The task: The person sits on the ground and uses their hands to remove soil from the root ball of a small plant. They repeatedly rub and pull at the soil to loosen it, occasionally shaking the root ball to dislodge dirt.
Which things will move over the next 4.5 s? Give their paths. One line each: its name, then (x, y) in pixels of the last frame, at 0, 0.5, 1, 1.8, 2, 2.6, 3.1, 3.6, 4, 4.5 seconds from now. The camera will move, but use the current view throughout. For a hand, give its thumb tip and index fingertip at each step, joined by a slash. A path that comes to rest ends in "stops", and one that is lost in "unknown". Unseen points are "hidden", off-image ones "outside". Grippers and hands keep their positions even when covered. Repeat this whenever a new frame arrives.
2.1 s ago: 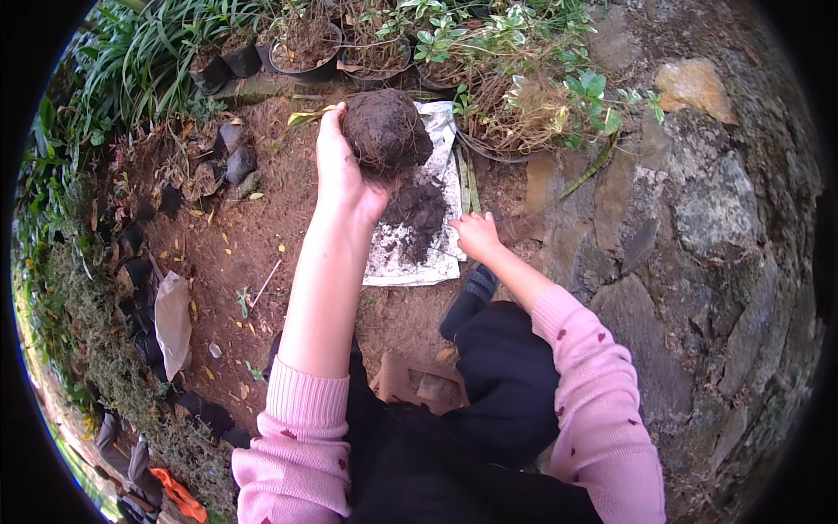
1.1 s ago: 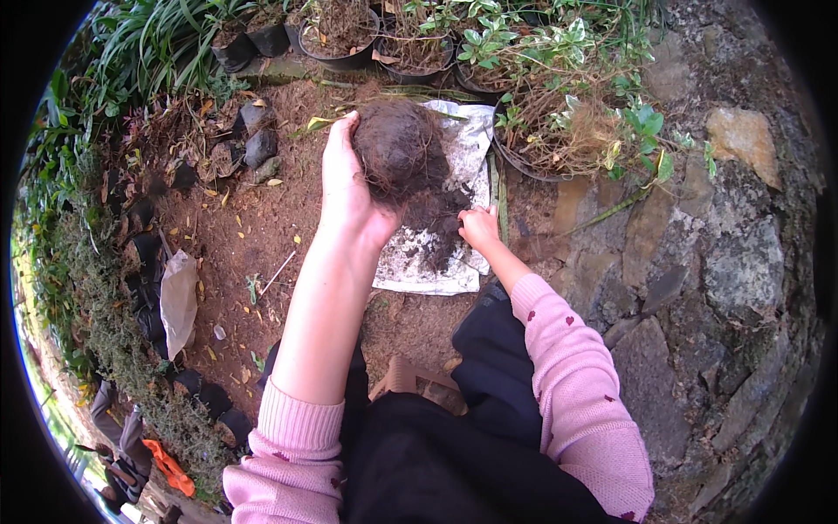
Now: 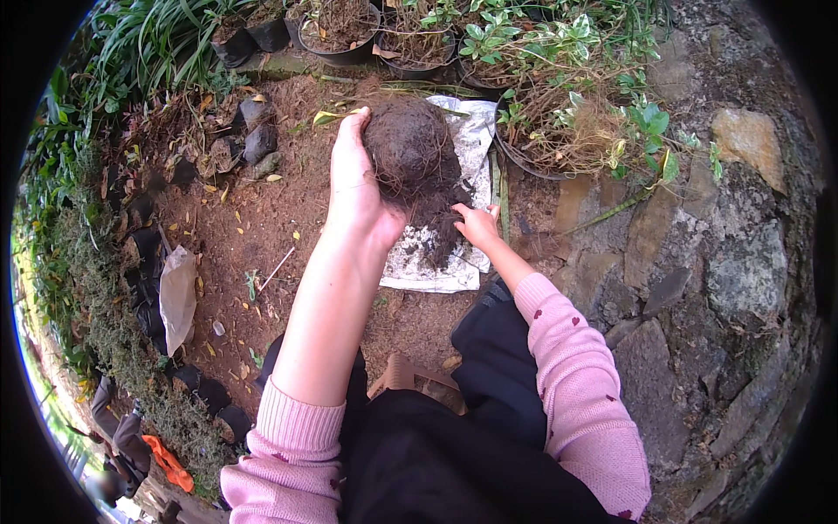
snake plant with soil root ball: (405, 141) (407, 145) (410, 146) (421, 148) (421, 145) (433, 144) (501, 184) (518, 212) (529, 194) (539, 194)
small clump of dark soil: hidden hidden hidden (476, 218) (485, 219) (494, 211) (662, 251) (620, 239) hidden hidden
left hand: (359, 102)/(403, 106) (361, 103)/(405, 109) (361, 105)/(405, 110) (372, 109)/(421, 112) (373, 108)/(423, 112) (387, 106)/(432, 108) (467, 138)/(493, 135) (511, 173)/(517, 160) (539, 202)/(522, 155) (547, 210)/(533, 149)
right hand: (455, 227)/(455, 214) (453, 223)/(453, 212) (454, 216)/(455, 213) (471, 229)/(473, 220) (478, 230)/(478, 221) (498, 210)/(499, 198) (655, 262)/(661, 240) (596, 250)/(616, 219) (575, 226)/(593, 210) (583, 275)/(571, 236)

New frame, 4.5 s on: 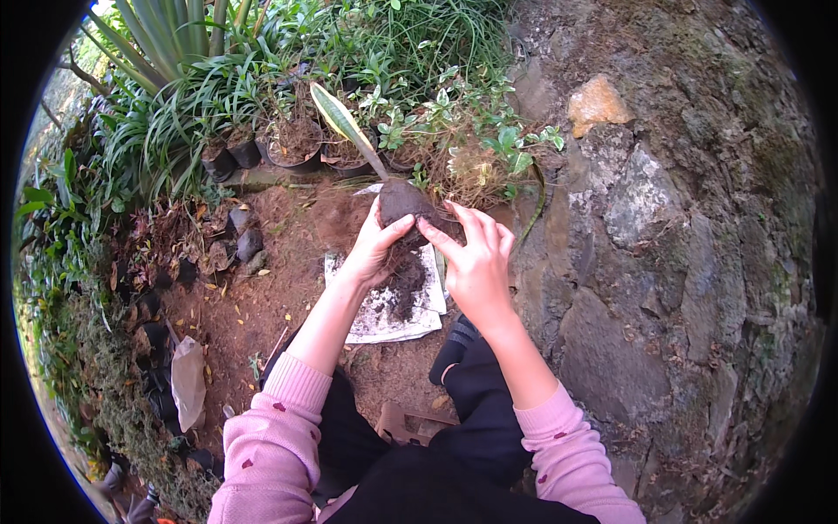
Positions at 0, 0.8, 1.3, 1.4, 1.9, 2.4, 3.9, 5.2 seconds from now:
left hand: (412, 216)/(406, 190) (400, 216)/(403, 190) (380, 205)/(388, 188) (380, 203)/(388, 187) (371, 198)/(393, 196) (369, 200)/(398, 196) (363, 210)/(394, 202) (359, 214)/(393, 206)
right hand: (457, 250)/(426, 223) (458, 244)/(429, 211) (443, 251)/(415, 215) (441, 252)/(412, 218) (433, 259)/(394, 230) (443, 250)/(413, 215) (448, 257)/(418, 223) (427, 274)/(390, 260)

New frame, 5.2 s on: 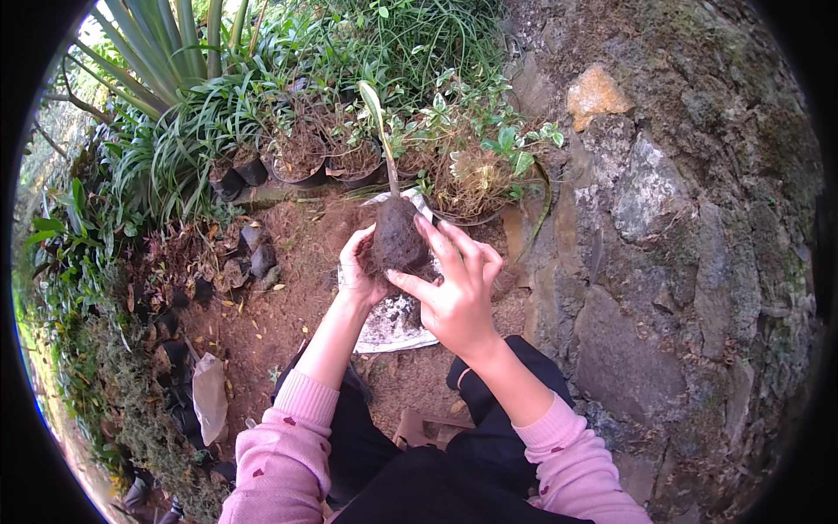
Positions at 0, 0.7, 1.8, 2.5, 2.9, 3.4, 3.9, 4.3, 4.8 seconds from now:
snake plant with soil root ball: (398, 233) (404, 232) (394, 231) (388, 231) (370, 218) (364, 223) (368, 223) (374, 219) (424, 249)
small clump of dark soil: hidden hidden hidden hidden hidden hidden hidden (448, 258) (502, 234)
left hand: (362, 228)/(395, 217) (378, 228)/(398, 207) (370, 214)/(383, 206) (365, 215)/(382, 208) (341, 203)/(362, 198) (340, 208)/(348, 197) (344, 205)/(353, 196) (352, 200)/(358, 196) (410, 231)/(410, 216)
right hand: (430, 284)/(391, 273) (460, 272)/(438, 230) (439, 272)/(393, 249) (434, 274)/(400, 247) (446, 272)/(440, 248) (436, 290)/(439, 274) (436, 286)/(437, 277) (448, 266)/(447, 256) (505, 246)/(505, 223)

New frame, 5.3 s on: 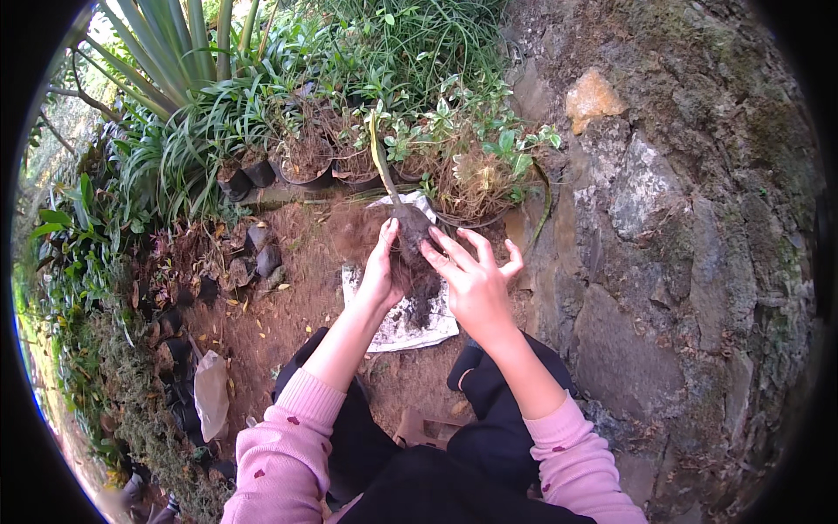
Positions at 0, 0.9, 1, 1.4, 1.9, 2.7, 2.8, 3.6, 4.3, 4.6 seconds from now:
snake plant with soil root ball: (414, 234) (405, 227) (408, 228) (407, 230) (399, 236) (340, 385) (328, 390) (272, 435) (283, 353) (303, 339)
left hand: (394, 224)/(408, 220) (416, 245)/(403, 205) (420, 249)/(404, 206) (409, 239)/(399, 204) (389, 231)/(400, 212) (315, 399)/(340, 341) (303, 412)/(326, 350) (244, 463)/(258, 387) (258, 382)/(272, 318) (274, 368)/(292, 300)
right hand: (453, 269)/(426, 247) (462, 265)/(433, 231) (457, 270)/(425, 238) (455, 268)/(425, 241) (448, 279)/(418, 247) (553, 361)/(579, 323) (555, 398)/(582, 361) (607, 497)/(641, 477) (555, 318)/(546, 276) (549, 321)/(541, 277)

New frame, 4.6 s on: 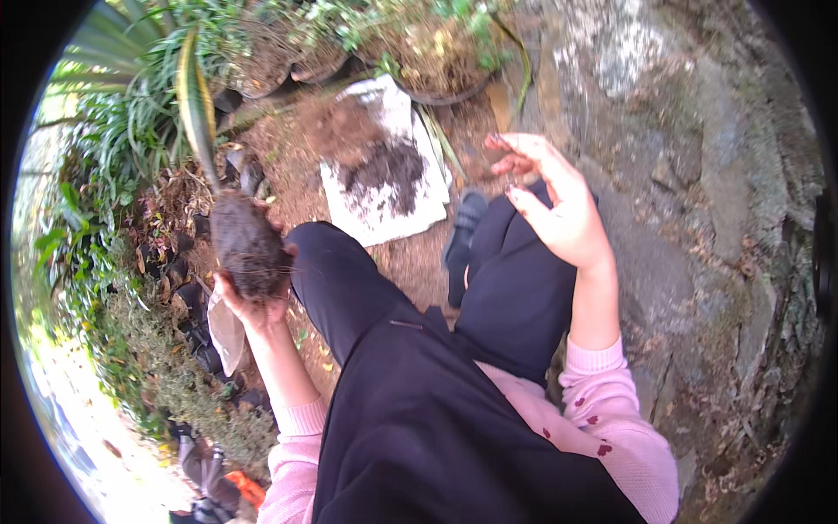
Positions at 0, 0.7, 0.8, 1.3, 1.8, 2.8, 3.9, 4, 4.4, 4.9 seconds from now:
snake plant with soil root ball: (249, 244) (392, 252) (398, 256) (393, 259) (392, 265) (399, 281) (408, 270) (406, 271) (400, 271) (395, 269)
left hand: (218, 280)/(239, 207) (349, 256)/(385, 219) (362, 256)/(395, 222) (375, 242)/(386, 221) (376, 252)/(375, 216) (368, 275)/(387, 235) (392, 263)/(386, 221) (391, 264)/(385, 222) (380, 260)/(376, 222) (365, 260)/(377, 224)
right hand: (516, 193)/(498, 138) (470, 287)/(450, 264) (467, 299)/(437, 279) (441, 305)/(407, 286) (441, 300)/(412, 277) (457, 322)/(433, 312) (457, 308)/(429, 291) (454, 311)/(426, 295) (445, 312)/(421, 287) (453, 318)/(425, 304)

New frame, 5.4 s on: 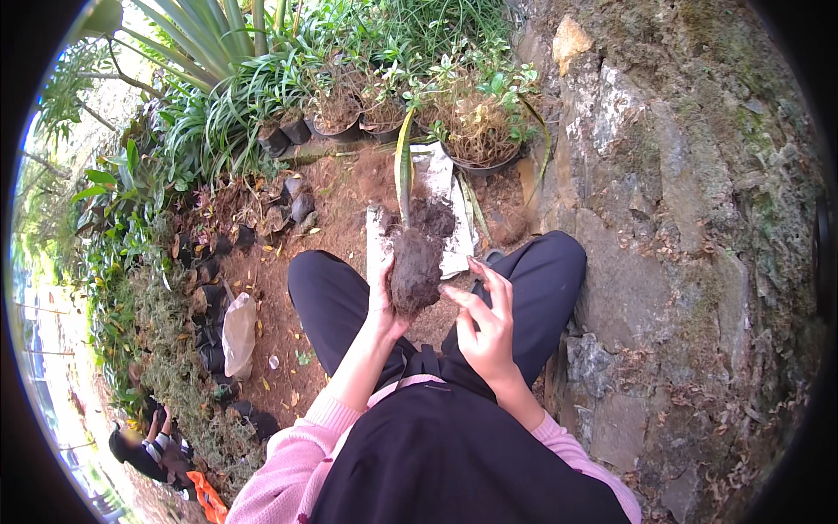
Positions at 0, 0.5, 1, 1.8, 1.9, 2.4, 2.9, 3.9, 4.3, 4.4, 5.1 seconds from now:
snake plant with soil root ball: (415, 267) (416, 271) (421, 271) (388, 238) (367, 204) (350, 144) (351, 150) (343, 149) (336, 150) stops
left hand: (386, 256)/(416, 246) (386, 258)/(419, 252) (401, 258)/(423, 251) (361, 217)/(384, 212) (339, 185)/(363, 181) (325, 127)/(346, 123) (319, 133)/(342, 135) (314, 135)/(337, 135) stops
right hand: (462, 313)/(444, 286) (456, 311)/(435, 279) (454, 308)/(427, 288) (489, 277)/(484, 238) (495, 261)/(493, 225) (472, 219)/(465, 211) (450, 227)/(460, 216) (446, 233)/(448, 217) (443, 227)/(441, 219) (450, 231)/(449, 226) (461, 249)/(466, 237)

